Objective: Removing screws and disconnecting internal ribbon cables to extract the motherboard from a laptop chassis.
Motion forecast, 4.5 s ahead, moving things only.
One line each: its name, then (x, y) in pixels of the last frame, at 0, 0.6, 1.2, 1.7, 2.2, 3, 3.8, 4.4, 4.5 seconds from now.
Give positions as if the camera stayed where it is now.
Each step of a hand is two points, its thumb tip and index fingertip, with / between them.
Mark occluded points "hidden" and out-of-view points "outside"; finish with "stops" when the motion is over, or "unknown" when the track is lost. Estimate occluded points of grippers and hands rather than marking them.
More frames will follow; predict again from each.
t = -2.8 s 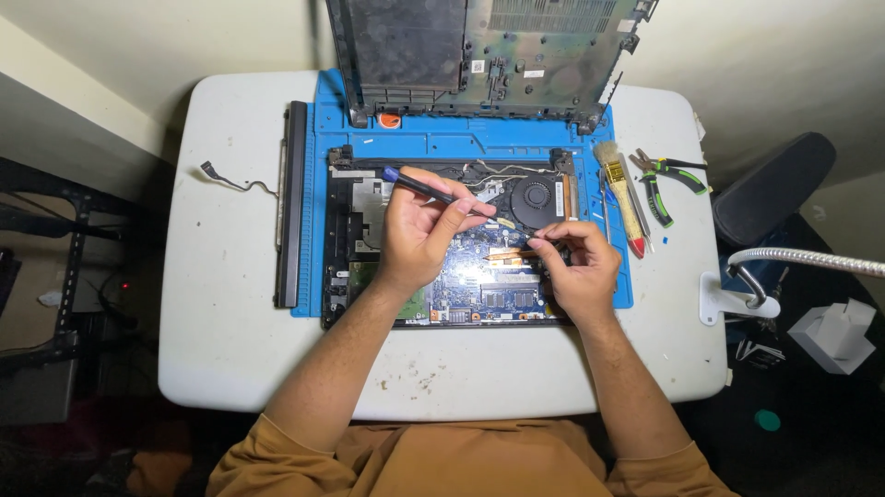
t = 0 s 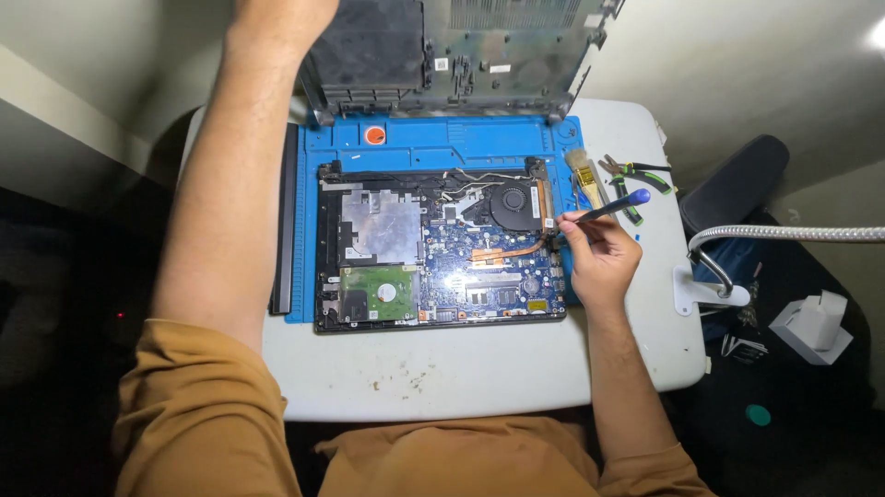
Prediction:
black screwdriver with blue cap: (592, 215) (574, 197) (523, 191) (522, 182) (521, 178) (518, 193) (521, 198) stops
right hand: (565, 221)/(569, 216) (536, 213)/(542, 205) (504, 213)/(502, 205) (498, 210)/(497, 212) (498, 211)/(497, 212) (510, 216)/(504, 206) (492, 215)/(522, 217) (499, 219)/(515, 216) (499, 215)/(520, 211)

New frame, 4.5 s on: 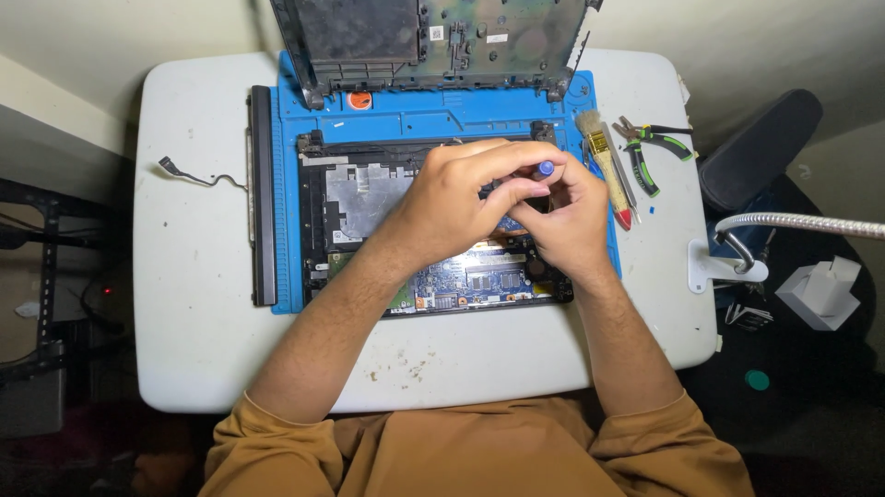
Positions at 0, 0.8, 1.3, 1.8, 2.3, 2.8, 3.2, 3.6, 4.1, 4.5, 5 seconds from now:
black screwdriver with blue cap: (536, 177) (519, 195) (553, 188) (430, 236) (347, 211) (347, 214) (355, 217) stops
left hand: (544, 183)/(562, 153) (468, 227)/(476, 155) (414, 239)/(413, 212) (439, 236)/(438, 226) (296, 179)/(312, 184) (294, 187)/(308, 191) (301, 189)/(314, 193) stops
right hand: (503, 192)/(527, 188) (502, 204)/(506, 194) (527, 203)/(531, 179) (467, 259)/(497, 203) (594, 239)/(593, 205) (573, 243)/(583, 209) (564, 232)/(593, 223) (553, 230)/(596, 213) (553, 232)/(594, 214) (553, 223)/(572, 207) (530, 215)/(535, 213)

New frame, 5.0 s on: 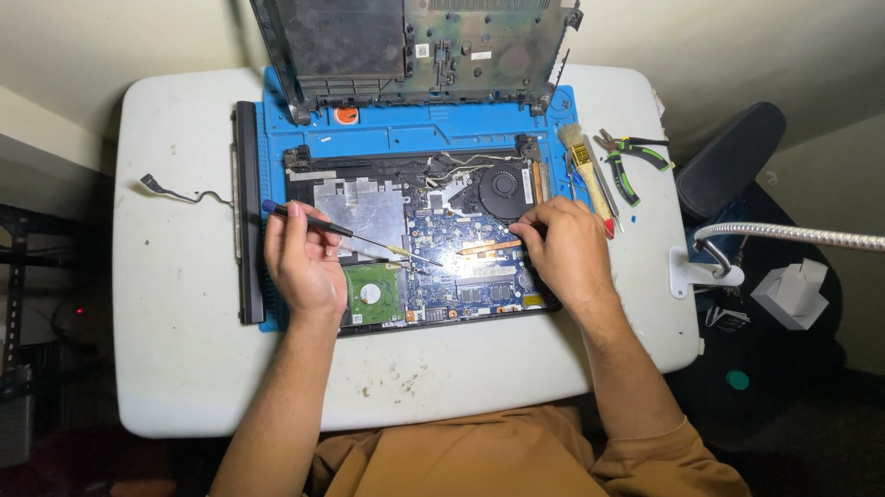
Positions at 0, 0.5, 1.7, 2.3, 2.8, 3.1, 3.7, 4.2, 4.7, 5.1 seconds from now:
black cooling fan: (503, 188) (503, 188) (503, 188) (503, 188) (503, 188) (503, 188) (502, 191) (497, 188) (500, 165) (536, 105)
right hand: (518, 229)/(523, 227) (516, 229)/(519, 225) (511, 221)/(517, 224) (513, 224)/(517, 224) (509, 210)/(520, 213) (499, 221)/(514, 168) (499, 221)/(503, 146) (488, 216)/(499, 144) (485, 184)/(500, 127) (552, 93)/(554, 84)

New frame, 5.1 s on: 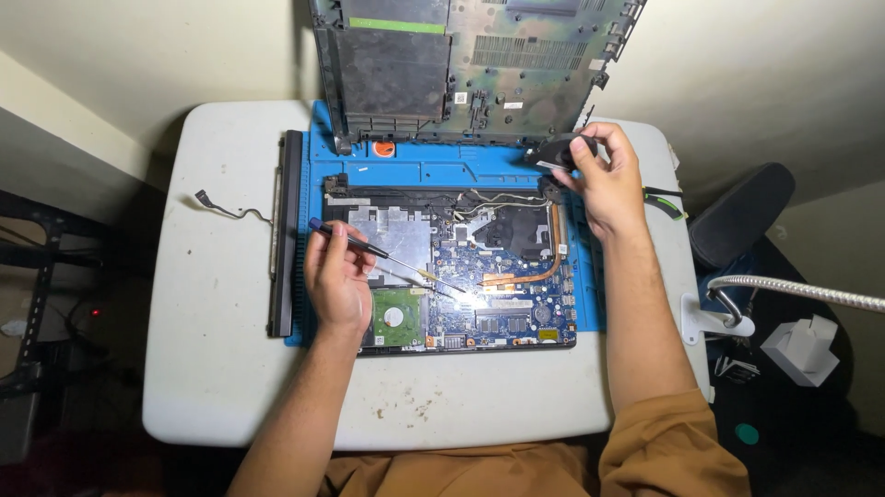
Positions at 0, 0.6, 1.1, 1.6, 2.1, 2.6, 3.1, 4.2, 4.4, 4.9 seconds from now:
black screwdriver with blue cap: (386, 255) (383, 258) (385, 257) (382, 259) (382, 255) (379, 252) (334, 304) (302, 300) (311, 299) (342, 314)
black cooling fan: (559, 152) (530, 153) stops
left hand: (336, 227)/(346, 229) (333, 227)/(344, 228) (335, 227)/(345, 228) (333, 228)/(344, 229) (331, 225)/(342, 228) (328, 223)/(341, 227) (404, 327)/(392, 276) (394, 352)/(389, 288) (396, 357)/(395, 292) (424, 344)/(405, 272)
right hand: (575, 142)/(577, 135) (545, 138)/(548, 127) (553, 143)/(563, 130) (502, 364)/(513, 254) (502, 353)/(519, 280) (507, 350)/(532, 285) (508, 351)/(531, 286) (517, 351)/(522, 248) (514, 351)/(520, 257) (510, 357)/(536, 280)

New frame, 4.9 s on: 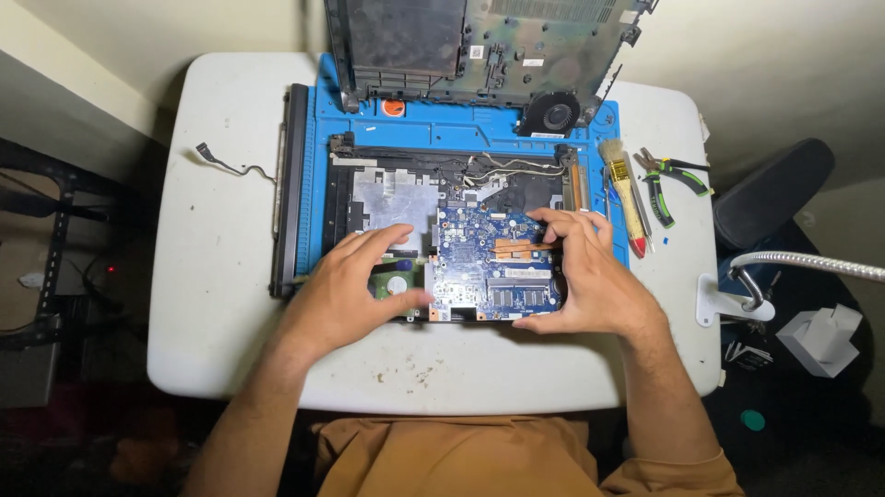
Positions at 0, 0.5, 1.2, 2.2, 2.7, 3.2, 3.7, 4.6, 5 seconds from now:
black screwdriver with blue cap: (346, 275) (382, 273) (387, 266) (379, 223) (380, 253) (395, 283) (402, 278) (403, 269) (403, 265)
blue motherboard with copper heat pipe: (506, 265) (513, 267) (522, 268) (524, 239) (519, 259) (519, 270) stops
left hand: (428, 309)/(412, 235) (483, 254)/(437, 212) (469, 302)/(487, 274) (446, 234)/(457, 244) (462, 276)/(466, 277) (472, 293)/(470, 296) stops
right hand: (517, 328)/(549, 250) (508, 333)/(550, 258) (526, 327)/(559, 248) (698, 244)/(667, 255) (581, 247)/(562, 234) (606, 249)/(566, 231) (620, 258)/(559, 231) (610, 261)/(565, 239) (614, 263)/(568, 240)

